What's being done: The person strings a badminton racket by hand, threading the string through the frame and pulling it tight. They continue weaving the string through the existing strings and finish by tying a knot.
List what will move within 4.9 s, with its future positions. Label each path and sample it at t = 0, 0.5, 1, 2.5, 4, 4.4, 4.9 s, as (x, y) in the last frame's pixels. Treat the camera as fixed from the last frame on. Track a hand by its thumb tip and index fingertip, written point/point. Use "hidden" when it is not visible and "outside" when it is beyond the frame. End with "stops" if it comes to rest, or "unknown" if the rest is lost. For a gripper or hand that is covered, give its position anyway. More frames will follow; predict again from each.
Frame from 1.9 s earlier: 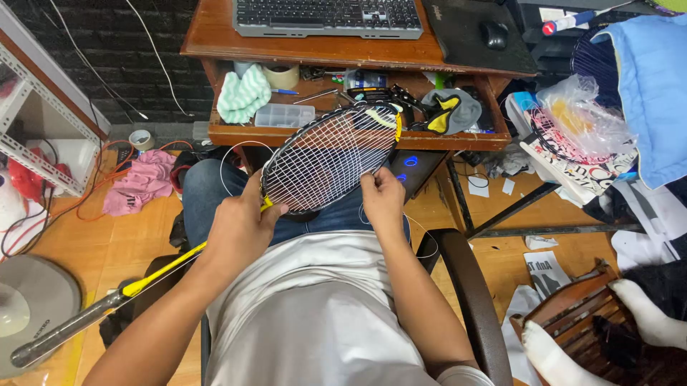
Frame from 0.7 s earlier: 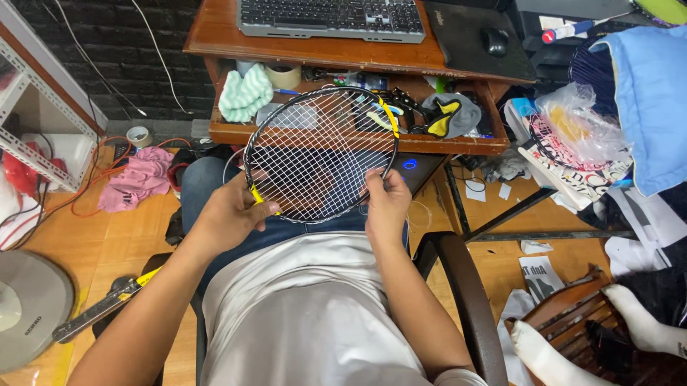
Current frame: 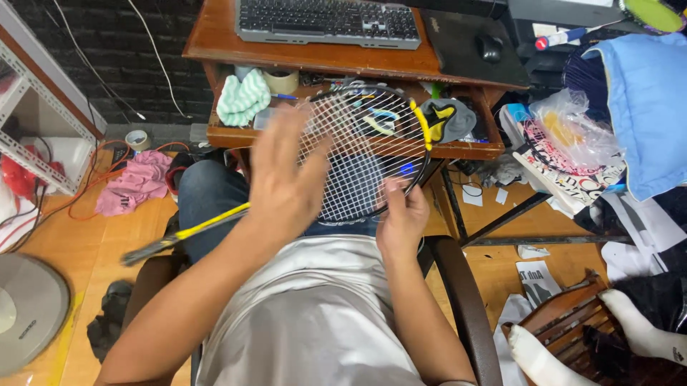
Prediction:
black and yellow badminton racket: (339, 159) (321, 161) (317, 169) (302, 191) (308, 201) (308, 204) (308, 207)
left hand: (322, 160)/(330, 133) (367, 196)/(370, 184) (369, 159)/(377, 133) (371, 156)/(368, 151) (346, 174)/(359, 159) (345, 175)/(357, 163) (354, 188)/(363, 176)
right hand: (392, 184)/(393, 183) (375, 191)/(374, 191) (369, 196)/(367, 195) (373, 191)/(374, 195) stops

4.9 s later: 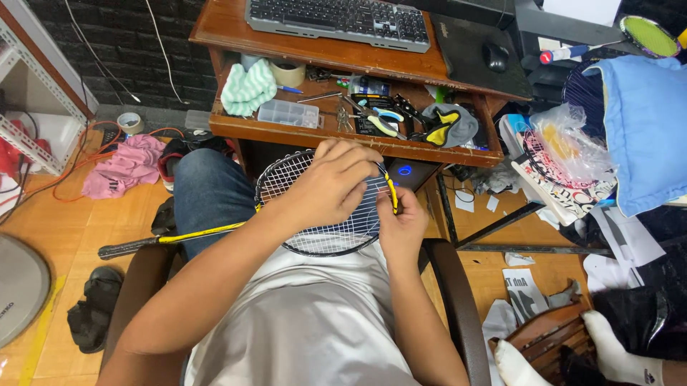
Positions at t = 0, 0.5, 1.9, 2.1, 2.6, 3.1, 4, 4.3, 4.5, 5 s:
black and yellow badminton racket: (313, 204) (312, 207) (316, 217) (315, 217) (316, 217) (317, 222) (308, 221) (309, 218) (318, 215) (328, 213)
white racket string: hidden hidden (279, 172) (281, 172) (284, 171) (279, 177) (256, 176) (394, 248) (405, 242) (412, 245)
left hand: (362, 188)/(372, 176) (373, 199)/(371, 193) (362, 197)/(366, 182) (354, 196)/(368, 183) (362, 194)/(362, 188) (342, 184)/(355, 169) (313, 178)/(324, 161) (325, 184)/(328, 167) (341, 176)/(342, 167) (340, 169)/(340, 162)
right hand: (382, 194)/(381, 192) (380, 199)/(378, 197) (376, 195)/(375, 197) (376, 195)/(376, 196) (373, 197)/(371, 194) (370, 192)/(372, 194) (349, 184)/(354, 188) (348, 179)/(345, 176) (356, 175)/(353, 171) (368, 176)/(364, 171)

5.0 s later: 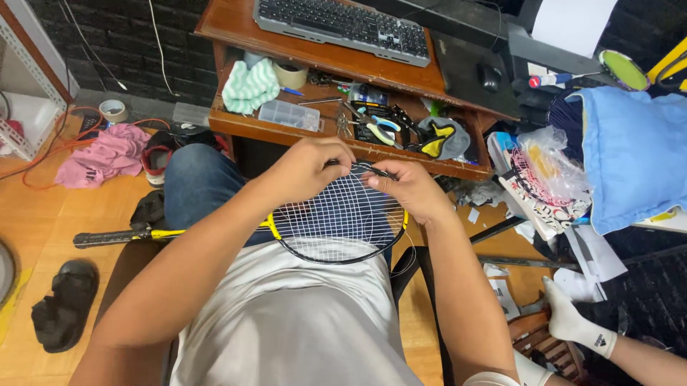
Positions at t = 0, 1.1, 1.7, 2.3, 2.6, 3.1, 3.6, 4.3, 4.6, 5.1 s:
black and yellow badminton racket: (327, 216) (321, 227) (320, 232) (320, 231) (320, 231) (321, 232) (317, 232) (334, 216) (295, 134) (295, 135)
white racket string: (408, 252) (415, 243) (419, 248) (419, 246) (419, 246) (419, 248) (420, 252) (432, 236) (391, 182) (374, 188)
left hand: (345, 173)/(345, 167) (344, 178)/(353, 165) (347, 184)/(354, 170) (347, 184)/(353, 172) (345, 185)/(353, 174) (346, 186)/(354, 175) (343, 166)/(345, 171) (291, 207)/(291, 224) (244, 167)/(246, 163) (245, 166)/(249, 163)
right hand: (369, 182)/(364, 176) (356, 205)/(357, 208) (354, 208)/(356, 213) (354, 207)/(356, 211) (355, 206)/(357, 211) (356, 203)/(358, 210) (361, 201)/(366, 193) (381, 193)/(376, 193) (437, 193)/(434, 193) (406, 189)/(402, 193)

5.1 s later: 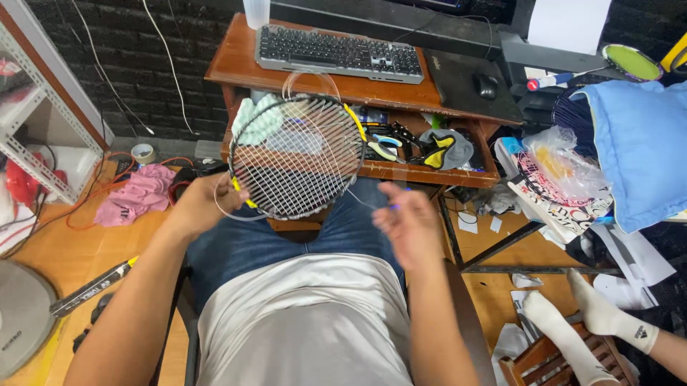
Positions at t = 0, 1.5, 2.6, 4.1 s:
black and yellow badminton racket: (291, 160) (301, 173) (296, 187) (297, 211)
white racket string: (370, 202) (386, 209) (383, 202) (381, 209)
left hand: (247, 193)/(251, 191) (251, 203)/(251, 203) (251, 214)/(248, 219) (254, 229)/(249, 236)
right hand: (402, 199)/(398, 203) (351, 216)/(348, 220) (383, 215)/(378, 217) (369, 217)/(365, 222)

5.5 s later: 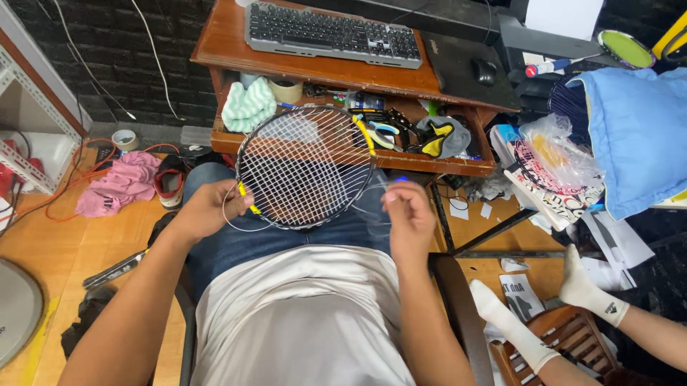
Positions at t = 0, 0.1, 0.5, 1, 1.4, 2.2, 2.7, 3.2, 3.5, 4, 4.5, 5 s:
black and yellow badminton racket: (301, 169) (306, 158) (317, 155) (311, 153) (308, 151) (315, 159) (314, 162) stops
white racket string: (376, 199) (380, 207) (384, 211) (373, 213) (375, 208) (368, 211) (369, 212) (367, 213) stops
left hand: (252, 199)/(250, 204) (259, 188)/(255, 194) (265, 185)/(262, 189) (260, 181)/(259, 186) (259, 180)/(257, 186) (265, 186)/(261, 194) (266, 186)/(258, 197) (264, 186)/(256, 196) (262, 187)/(256, 196) (262, 187)/(253, 197) stops
right hand: (390, 197)/(389, 197) (401, 186)/(399, 186) (409, 184)/(406, 183) (385, 194)/(383, 196) (389, 192)/(389, 185) (380, 191)/(378, 190) (377, 194)/(377, 196) (375, 195)/(374, 195) (374, 194)/(372, 195) stops

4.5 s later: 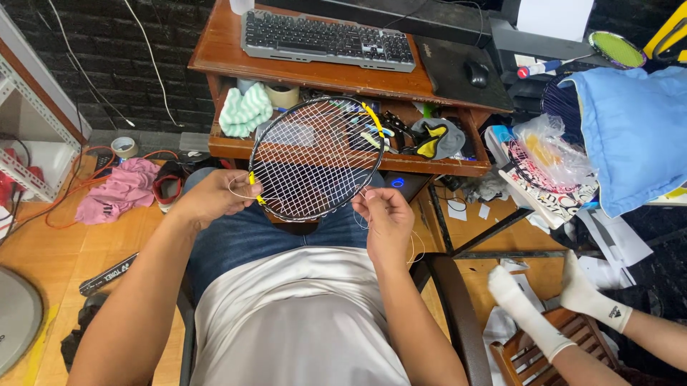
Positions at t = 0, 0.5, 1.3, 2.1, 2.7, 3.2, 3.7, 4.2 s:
black and yellow badminton racket: (311, 162) (312, 162) (312, 164) (313, 161) (314, 156) (318, 164) (311, 155) (322, 151)
left hand: (263, 186)/(251, 197) (263, 187)/(252, 198) (265, 187)/(252, 200) (265, 187)/(254, 197) (263, 185)/(259, 191) (268, 191)/(263, 196) (262, 186)/(259, 192) (273, 185)/(274, 180)
right hand: (371, 192)/(368, 192) (370, 192)/(368, 193) (370, 195)/(369, 196) (372, 192)/(369, 193) (376, 194)/(373, 194) (377, 196)/(374, 194) (379, 194)/(376, 193) (380, 182)/(384, 184)

